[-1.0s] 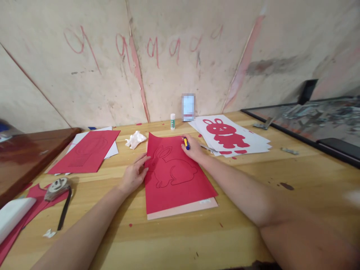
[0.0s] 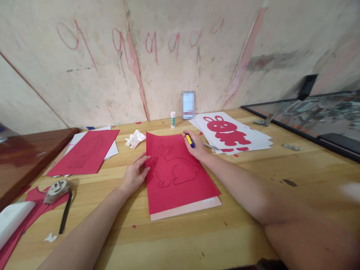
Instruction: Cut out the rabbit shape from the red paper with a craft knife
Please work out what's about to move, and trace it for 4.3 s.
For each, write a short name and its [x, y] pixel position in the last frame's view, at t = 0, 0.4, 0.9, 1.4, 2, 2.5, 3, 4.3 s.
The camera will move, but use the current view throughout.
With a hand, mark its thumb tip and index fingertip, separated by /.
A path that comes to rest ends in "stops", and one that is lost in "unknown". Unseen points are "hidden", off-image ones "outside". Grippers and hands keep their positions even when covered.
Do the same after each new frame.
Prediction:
yellow and blue pen: [190, 140] [189, 139] [189, 138] [187, 139] [186, 137] [184, 135] [184, 136] [180, 145]
left hand: [148, 167]/[151, 158] [147, 167]/[150, 158] [148, 168]/[149, 159] [145, 164]/[147, 158] [145, 162]/[146, 157] [151, 167]/[154, 162] [157, 175]/[162, 170] [159, 177]/[164, 173]
right hand: [186, 139]/[182, 133] [182, 138]/[180, 135] [180, 138]/[179, 137] [178, 142]/[176, 139] [175, 140]/[175, 139] [173, 140]/[175, 143] [172, 144]/[173, 142] [170, 153]/[173, 153]

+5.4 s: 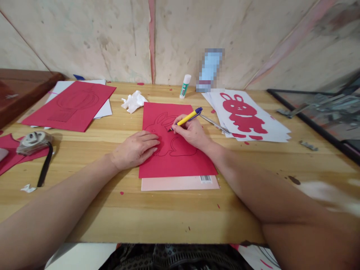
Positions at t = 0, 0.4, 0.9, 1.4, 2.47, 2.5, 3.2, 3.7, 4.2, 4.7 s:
yellow and blue pen: [186, 119] [185, 120] [186, 120] [186, 119] [187, 119] [187, 119] [189, 118] [197, 113] [204, 104] [197, 114]
left hand: [157, 149]/[161, 145] [158, 148]/[161, 145] [157, 148]/[161, 145] [157, 148]/[161, 145] [156, 149]/[162, 145] [156, 149]/[161, 145] [157, 148]/[161, 145] [156, 148]/[161, 145] [155, 146]/[161, 146] [172, 147]/[176, 142]
right hand: [172, 126]/[175, 126] [172, 127]/[175, 128] [173, 127]/[176, 127] [174, 126]/[176, 127] [175, 126]/[177, 127] [175, 126]/[178, 126] [176, 125]/[179, 125] [182, 118]/[185, 120] [188, 109]/[190, 109] [183, 120]/[185, 123]

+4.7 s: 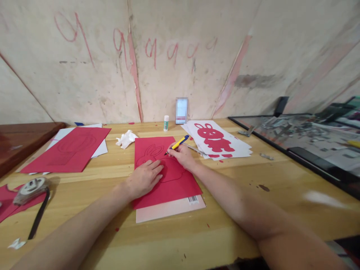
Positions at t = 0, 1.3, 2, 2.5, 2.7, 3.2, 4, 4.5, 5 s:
yellow and blue pen: [177, 145] [176, 145] [181, 142] [181, 143] [181, 142] [187, 134] [185, 133] [182, 134] [186, 133]
silver craft knife: [195, 150] [195, 150] [195, 150] [195, 150] [195, 150] [195, 150] [195, 150] [195, 150] [185, 145]
left hand: [162, 174]/[165, 170] [161, 175]/[165, 169] [156, 169]/[161, 164] [143, 161]/[143, 155] [144, 162]/[143, 155] [143, 162]/[145, 156] [143, 163]/[146, 157] stops
right hand: [168, 151]/[170, 153] [169, 154]/[170, 155] [171, 149]/[172, 149] [171, 148]/[171, 147] [172, 147]/[171, 146] [179, 140]/[178, 143] [189, 141]/[189, 139] [186, 140]/[188, 138] [188, 147]/[188, 146]

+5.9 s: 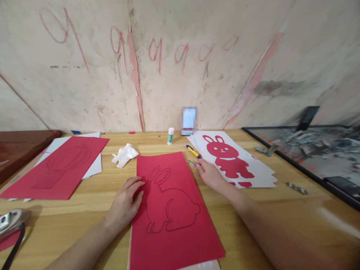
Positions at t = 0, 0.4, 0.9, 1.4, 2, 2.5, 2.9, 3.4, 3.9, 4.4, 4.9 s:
red paper with rabbit outline: [169, 205] [170, 206] [170, 206] [171, 209] [174, 216] [171, 214] [172, 211] [170, 212] [171, 214] [171, 212] [170, 211]
silver craft knife: [193, 165] [195, 169] [191, 174] [191, 175] [190, 178] [190, 178] [189, 179] [190, 179] [193, 182] [187, 173] [179, 165]
left hand: [141, 190]/[146, 184] [140, 190]/[145, 184] [140, 191]/[146, 185] [139, 191]/[145, 187] [136, 195]/[144, 194] [136, 190]/[143, 190] [136, 190]/[142, 185] [138, 189]/[143, 185] [138, 190]/[145, 186] [138, 190]/[144, 186] [137, 211]/[136, 197]
right hand: [198, 165]/[196, 169] [191, 169]/[193, 171] [188, 178]/[188, 172] [190, 180]/[188, 173] [189, 183]/[187, 176] [188, 183]/[186, 177] [187, 183]/[187, 174] [189, 185]/[187, 175] [192, 186]/[190, 176] [185, 174]/[183, 170] [178, 169]/[176, 159]

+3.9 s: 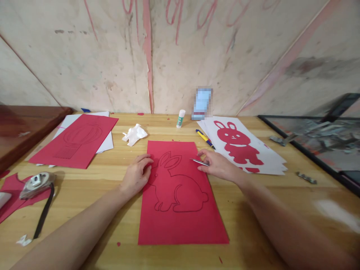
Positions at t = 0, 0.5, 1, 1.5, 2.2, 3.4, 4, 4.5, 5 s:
red paper with rabbit outline: [178, 188] [177, 187] [177, 186] [174, 190] [160, 185] stops
silver craft knife: [201, 163] [196, 154] [187, 146] [196, 150] [192, 160] [188, 156] stops
left hand: [148, 166]/[154, 163] [148, 166]/[153, 163] [147, 183]/[145, 172] [143, 178]/[144, 168] [143, 153]/[151, 151] [155, 169]/[167, 163] stops
right hand: [199, 167]/[198, 158] [193, 156]/[191, 152] [186, 151]/[185, 142] [194, 155]/[195, 152] [192, 160]/[190, 165] [173, 155]/[173, 158] stops

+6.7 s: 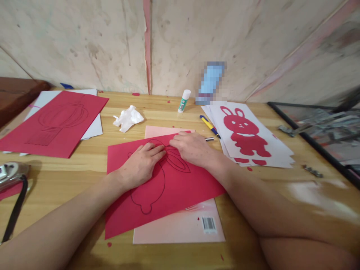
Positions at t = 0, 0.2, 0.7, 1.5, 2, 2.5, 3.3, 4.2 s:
silver craft knife: [191, 142] [191, 142] [194, 142] [197, 144] [199, 145] [200, 146] [200, 148] [203, 152]
left hand: [153, 160]/[166, 153] [153, 160]/[166, 153] [152, 160]/[166, 153] [153, 160]/[166, 153] [152, 159]/[166, 153] [153, 159]/[167, 153] [170, 158]/[173, 147] [170, 158]/[173, 148]
right hand: [179, 145]/[175, 149] [180, 146]/[176, 150] [182, 145]/[178, 150] [184, 145]/[180, 150] [184, 145]/[181, 150] [185, 145]/[182, 150] [183, 146]/[182, 150] [187, 149]/[183, 152]

